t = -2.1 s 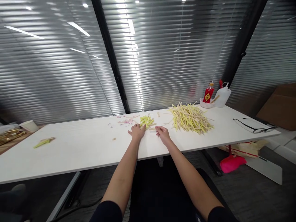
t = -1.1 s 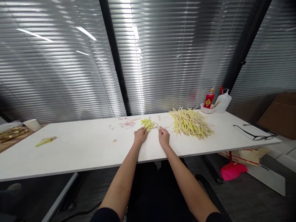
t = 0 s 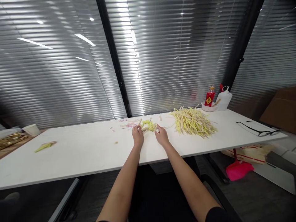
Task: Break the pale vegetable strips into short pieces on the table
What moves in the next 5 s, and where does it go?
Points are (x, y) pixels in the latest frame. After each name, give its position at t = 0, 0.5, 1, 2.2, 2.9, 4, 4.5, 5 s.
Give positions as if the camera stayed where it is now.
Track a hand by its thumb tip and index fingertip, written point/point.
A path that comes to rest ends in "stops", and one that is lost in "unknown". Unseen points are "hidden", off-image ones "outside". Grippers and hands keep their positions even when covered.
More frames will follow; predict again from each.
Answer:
left hand: (139, 128)/(141, 127) (150, 132)/(147, 129) (146, 131)/(142, 126) (144, 129)/(144, 128) (145, 128)/(146, 130) (142, 128)/(143, 128) (139, 131)/(142, 131) (139, 130)/(140, 126)
right hand: (156, 131)/(157, 124) (158, 131)/(158, 128) (169, 128)/(168, 125) (173, 124)/(172, 122) (155, 127)/(154, 127) (153, 130)/(153, 129) (177, 123)/(175, 125) (180, 117)/(179, 117)

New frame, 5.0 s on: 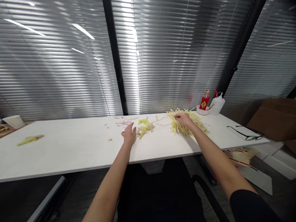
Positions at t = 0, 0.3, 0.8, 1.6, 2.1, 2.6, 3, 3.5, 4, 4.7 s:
pale vegetable strip: (172, 115) (187, 101) (186, 113) (144, 129) (145, 131) (154, 125) (165, 125) hidden hidden hidden
pale vegetable strip: hidden hidden hidden hidden hidden hidden hidden (187, 113) (154, 124) (145, 130)
left hand: (135, 128)/(135, 124) (143, 133)/(141, 131) (139, 132)/(140, 132) (143, 131)/(142, 131) (140, 128)/(140, 129) (128, 126)/(126, 126) (133, 125)/(133, 125) (142, 134)/(143, 133) (142, 128)/(142, 128) (144, 130)/(144, 129)
right hand: (176, 118)/(174, 118) (191, 115)/(192, 114) (188, 118)/(187, 114) (147, 130)/(145, 127) (150, 129)/(150, 129) (166, 124)/(165, 126) (173, 119)/(173, 121) (199, 124)/(199, 123) (163, 128)/(162, 128) (147, 131)/(146, 132)

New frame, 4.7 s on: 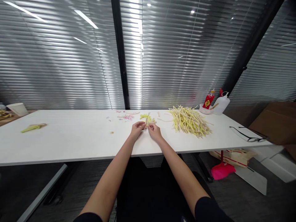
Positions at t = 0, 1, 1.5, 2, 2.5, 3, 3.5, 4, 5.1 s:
pale pinkish vegetable strip: hidden hidden (182, 115) (196, 107) (178, 119) (149, 125) (149, 126) stops
left hand: (146, 125)/(145, 124) (140, 124)/(135, 118) (141, 124)/(139, 118) (145, 128)/(145, 128) (146, 126)/(145, 126) (148, 127)/(147, 127) (145, 124)/(144, 125) (149, 127)/(147, 126) (147, 126)/(147, 126)
right hand: (149, 126)/(148, 127) (176, 116)/(175, 117) (185, 116)/(184, 117) (207, 120)/(207, 120) (182, 122)/(183, 122) (152, 125)/(150, 123) (152, 127)/(151, 127) (150, 128)/(149, 130) (152, 129)/(152, 131)

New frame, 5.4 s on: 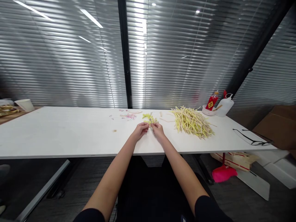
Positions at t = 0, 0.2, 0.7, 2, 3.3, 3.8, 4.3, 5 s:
pale vegetable strip: hidden hidden hidden (190, 117) (153, 124) (155, 125) (156, 121) (158, 120)
left hand: (149, 126)/(149, 126) (149, 128)/(149, 128) (149, 131)/(149, 130) (146, 124)/(144, 119) (151, 124)/(152, 125) (152, 125)/(154, 125) (154, 124)/(154, 123) (156, 126)/(155, 124)
right hand: (151, 124)/(151, 126) (150, 124)/(151, 125) (152, 132)/(154, 132) (192, 118)/(194, 120) (156, 125)/(155, 124) (157, 126)/(156, 127) (158, 122)/(157, 124) (163, 122)/(161, 123)

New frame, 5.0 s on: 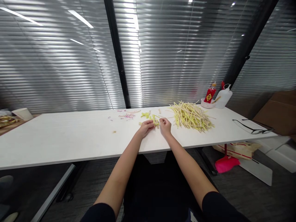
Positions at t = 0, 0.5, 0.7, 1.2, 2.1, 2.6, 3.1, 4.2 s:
pale vegetable strip: (156, 117) (157, 115) (157, 115) (156, 116) (147, 126) (160, 115) (160, 114) hidden
left hand: (155, 124)/(154, 121) (149, 119)/(148, 119) (147, 117)/(146, 118) (147, 117)/(146, 118) (149, 120)/(148, 120) (149, 119)/(149, 118) (151, 121)/(150, 120) (151, 123)/(150, 118)
right hand: (161, 119)/(159, 121) (164, 118)/(162, 120) (164, 119)/(162, 120) (165, 119)/(164, 120) (153, 130)/(153, 132) (166, 119)/(166, 121) (168, 117)/(168, 118) (203, 116)/(202, 117)

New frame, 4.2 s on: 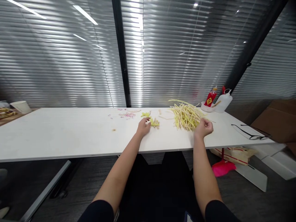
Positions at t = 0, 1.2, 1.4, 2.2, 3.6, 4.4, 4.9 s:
pale vegetable strip: (187, 104) (153, 122) (154, 122) (156, 122) (157, 125) (154, 123) (153, 121)
left hand: (151, 123)/(150, 118) (155, 125)/(155, 123) (156, 125)/(156, 123) (155, 124)/(152, 124) (158, 129)/(159, 127) (152, 121)/(152, 122) (151, 120)/(149, 120)
right hand: (203, 118)/(203, 120) (155, 122)/(154, 122) (155, 123)/(154, 121) (159, 121)/(159, 119) (160, 119)/(160, 121) (157, 123)/(157, 122) (158, 123)/(156, 120)

